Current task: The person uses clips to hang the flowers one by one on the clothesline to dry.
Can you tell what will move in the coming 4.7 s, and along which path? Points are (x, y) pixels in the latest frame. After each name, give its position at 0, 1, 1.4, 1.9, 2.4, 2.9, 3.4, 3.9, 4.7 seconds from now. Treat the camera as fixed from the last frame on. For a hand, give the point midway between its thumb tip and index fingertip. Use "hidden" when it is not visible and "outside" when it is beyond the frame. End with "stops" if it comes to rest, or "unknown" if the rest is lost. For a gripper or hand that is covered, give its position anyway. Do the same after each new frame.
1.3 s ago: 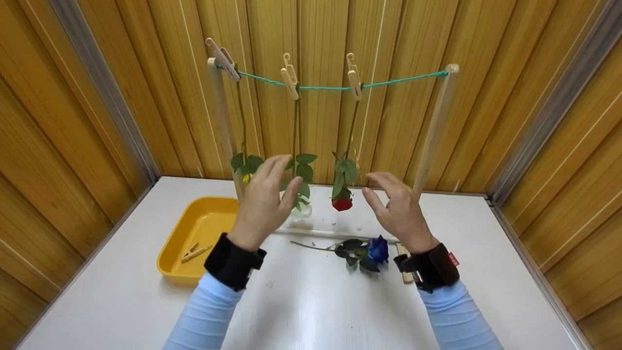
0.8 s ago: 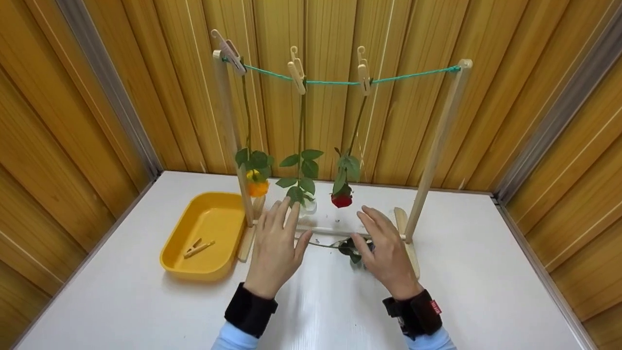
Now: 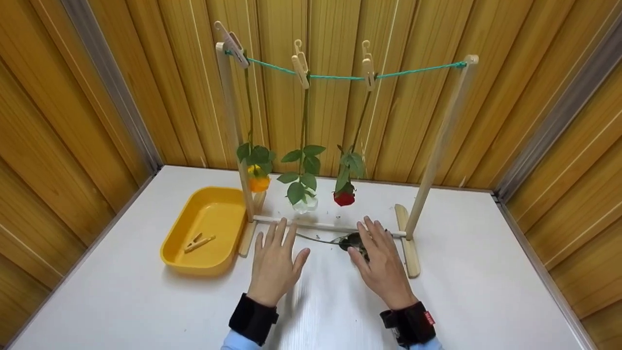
beige clothes clip: (199, 242) (199, 242) (199, 242) hidden hidden hidden (214, 237) (229, 216) (289, 232)
left hand: (305, 239) (281, 231) (265, 227) (239, 224) (223, 230) (212, 244) (215, 240) (236, 226) (295, 236)
right hand: (360, 240) (310, 238) (302, 229) (304, 226) (305, 227) (300, 231) (279, 239) (284, 235) (305, 240)

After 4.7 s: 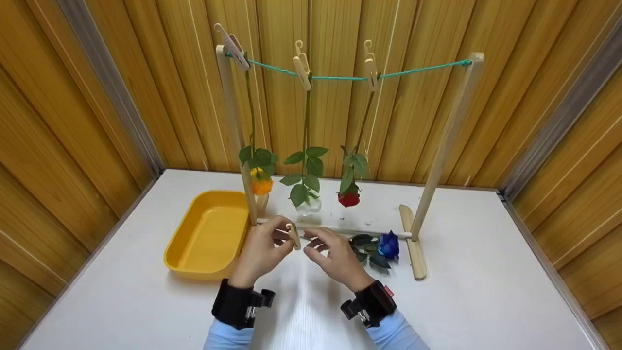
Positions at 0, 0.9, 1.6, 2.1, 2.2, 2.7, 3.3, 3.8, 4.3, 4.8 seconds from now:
blue rose: (364, 245) (364, 245) (364, 245) (352, 243) (351, 244) (356, 245) (360, 262) (369, 261) (371, 265) (374, 267)
beige clothes clip: (294, 236) (300, 240) (297, 249) (286, 241) stops
left hand: (299, 239) (308, 242) (301, 252) (294, 243) stops
right hand: (309, 243) (311, 251) (315, 253) (348, 244) (352, 247) (359, 262) (366, 279) (354, 269) (356, 275) (356, 278)

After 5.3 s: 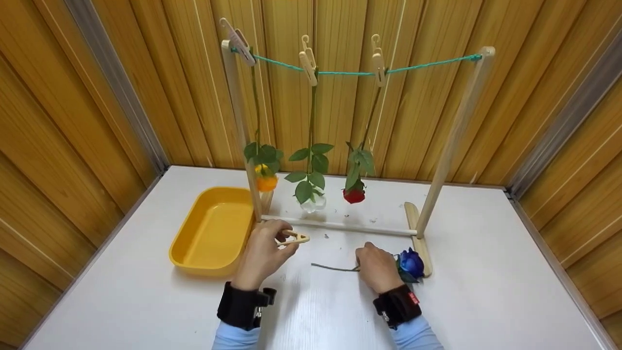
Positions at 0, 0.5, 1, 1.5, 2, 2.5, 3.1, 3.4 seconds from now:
blue rose: (378, 266) (376, 268) (377, 260) (380, 256) (383, 252) (380, 244) (396, 203) hidden
beige clothes clip: (294, 238) (293, 238) (294, 237) (295, 236) (297, 234) (315, 223) (354, 173) hidden
left hand: (300, 241) (299, 241) (301, 240) (304, 238) (305, 233) (321, 223) (361, 178) unknown
right hand: (368, 270) (366, 271) (363, 258) (367, 251) (370, 243) (382, 226) (404, 187) unknown

